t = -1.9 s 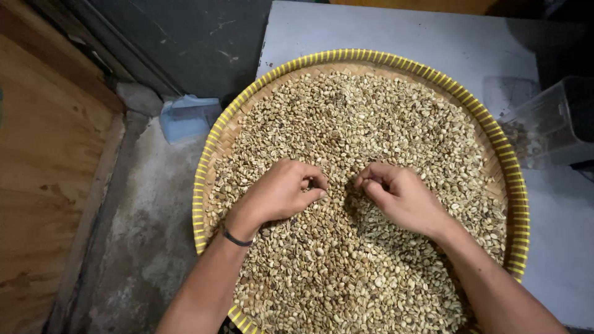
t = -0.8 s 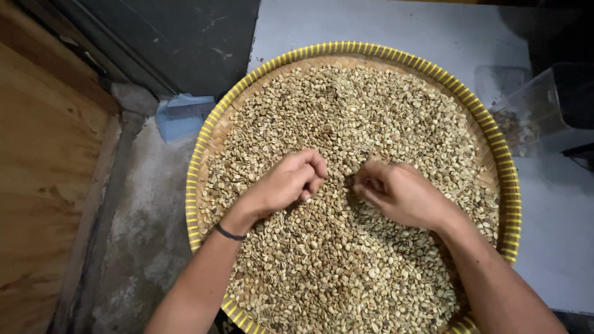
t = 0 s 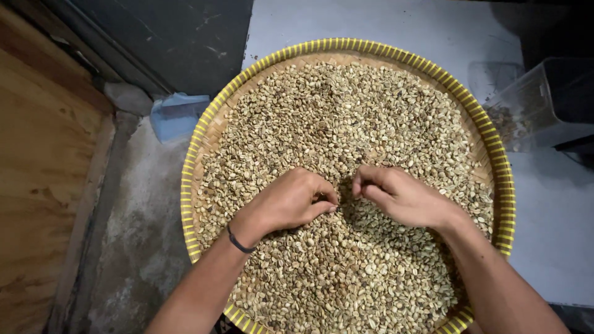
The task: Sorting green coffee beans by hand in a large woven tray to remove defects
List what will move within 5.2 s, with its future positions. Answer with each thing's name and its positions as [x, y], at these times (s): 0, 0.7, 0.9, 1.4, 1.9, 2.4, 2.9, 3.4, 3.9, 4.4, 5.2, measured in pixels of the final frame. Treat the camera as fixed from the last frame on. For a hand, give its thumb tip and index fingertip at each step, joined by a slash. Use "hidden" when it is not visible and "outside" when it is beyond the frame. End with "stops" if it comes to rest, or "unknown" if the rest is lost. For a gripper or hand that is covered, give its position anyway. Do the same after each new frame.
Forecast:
left hand: [328, 207]/[337, 204] [329, 212]/[337, 205] [332, 214]/[341, 208] [338, 210]/[341, 209] [339, 200]/[338, 203] [330, 164]/[336, 171] [331, 208]/[336, 207] [313, 162]/[316, 175] [317, 198]/[320, 201] [311, 203]/[316, 202] [298, 175]/[315, 179]
right hand: [366, 192]/[355, 199] [355, 203]/[354, 205] [380, 177]/[375, 180] [388, 168]/[376, 170] [364, 167]/[359, 162] [377, 161]/[366, 169] [360, 197]/[355, 205] [349, 205]/[351, 205] [374, 175]/[361, 186] [336, 215]/[334, 216] [336, 223]/[334, 222]

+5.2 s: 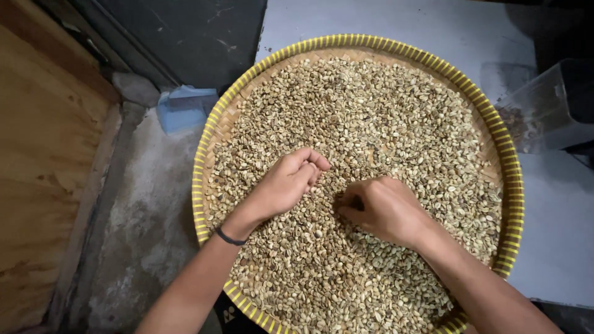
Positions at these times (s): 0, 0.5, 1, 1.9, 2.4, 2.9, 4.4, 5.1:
left hand: [310, 166]/[326, 170] [332, 176]/[339, 170] [329, 161]/[332, 169] [339, 181]/[346, 179] [325, 180]/[332, 172] [330, 177]/[340, 170] [335, 165]/[340, 167] [332, 177]/[340, 177]
right hand: [346, 215]/[343, 214] [376, 177]/[370, 183] [380, 159]/[376, 158] [393, 156]/[377, 157] [364, 184]/[355, 176] [358, 184]/[351, 175] [372, 162]/[370, 169] [352, 211]/[346, 210]

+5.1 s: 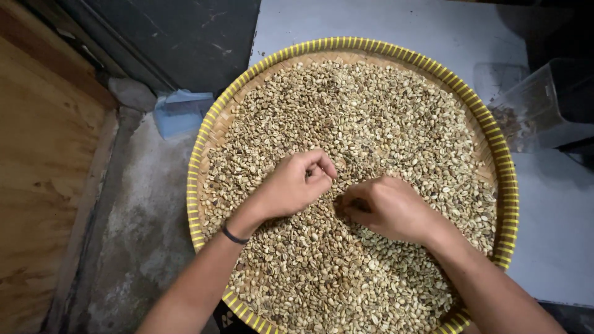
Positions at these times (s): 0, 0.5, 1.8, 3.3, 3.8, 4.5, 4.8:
left hand: [326, 180]/[333, 179] [329, 201]/[335, 201] [339, 205]/[346, 204] [331, 192]/[339, 192] [322, 188]/[325, 190] [323, 193]/[327, 191] [331, 187]/[339, 183]
right hand: [347, 213]/[341, 212] [374, 178]/[363, 189] [355, 223]/[355, 225] [375, 178]/[362, 190] [370, 196]/[358, 188] [353, 201]/[347, 196] [371, 178]/[364, 181]

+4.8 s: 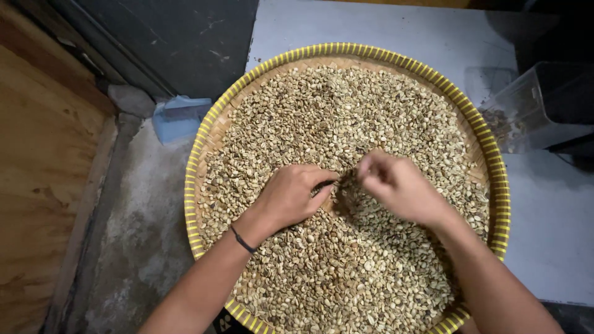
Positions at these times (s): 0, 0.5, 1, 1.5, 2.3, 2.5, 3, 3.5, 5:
left hand: [328, 190]/[335, 186] [325, 178]/[325, 179] [328, 183]/[328, 186] [328, 176]/[331, 177] [338, 168]/[343, 170] [336, 179]/[340, 177] [334, 172]/[329, 175] [314, 135]/[326, 139] [315, 145]/[328, 149]
right hand: [366, 180]/[360, 184] [384, 164]/[369, 169] [366, 177]/[355, 168] [367, 164]/[361, 161] [359, 180]/[364, 176] [361, 180]/[365, 178] [382, 149]/[382, 143] [370, 176]/[365, 171] [348, 190]/[336, 187]

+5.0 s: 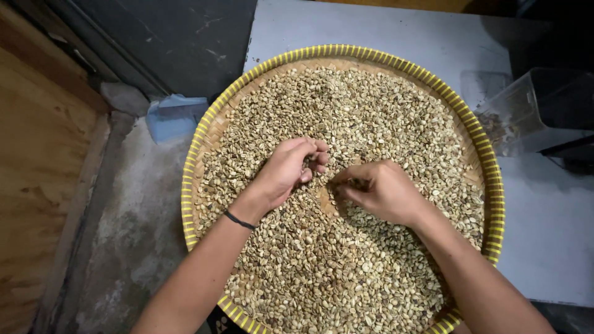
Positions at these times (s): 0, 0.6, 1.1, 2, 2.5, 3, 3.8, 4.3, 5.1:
handful of defective coffee beans: [308, 163] hidden hidden hidden hidden hidden [304, 162] [337, 165] [361, 228]
left hand: [313, 147]/[326, 151] [327, 183]/[328, 179] [316, 184]/[326, 180] [321, 176]/[329, 175] [329, 183]/[334, 184] [323, 181]/[319, 179] [310, 139]/[321, 149] [327, 132]/[354, 129] [327, 217]/[333, 191]
right hand: [345, 192]/[333, 188] [383, 149]/[381, 147] [363, 172]/[356, 171] [349, 187]/[343, 180] [359, 185]/[354, 177] [346, 191]/[338, 185] [371, 160]/[368, 155] [375, 136]/[337, 158] [341, 210]/[348, 231]

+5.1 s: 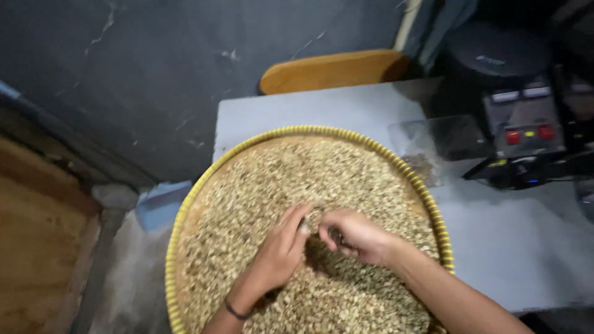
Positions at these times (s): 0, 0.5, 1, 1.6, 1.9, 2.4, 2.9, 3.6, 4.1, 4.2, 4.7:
left hand: [305, 229]/[311, 205] [330, 282]/[325, 247] [325, 279]/[322, 246] [325, 238]/[325, 200] [328, 213]/[325, 183] [317, 199]/[321, 168] [332, 194]/[328, 193] [332, 197]/[336, 196] [337, 199]/[333, 198] [335, 200]/[332, 198] [326, 174]/[327, 177]
right hand: [319, 222]/[325, 241] [331, 178]/[338, 202] [364, 161]/[355, 161] [359, 209]/[373, 170] [340, 223]/[362, 180] [321, 286]/[310, 229] [352, 191]/[347, 187] [361, 188]/[361, 190] [347, 190]/[348, 185] [344, 188]/[344, 187] [348, 191]/[346, 191]

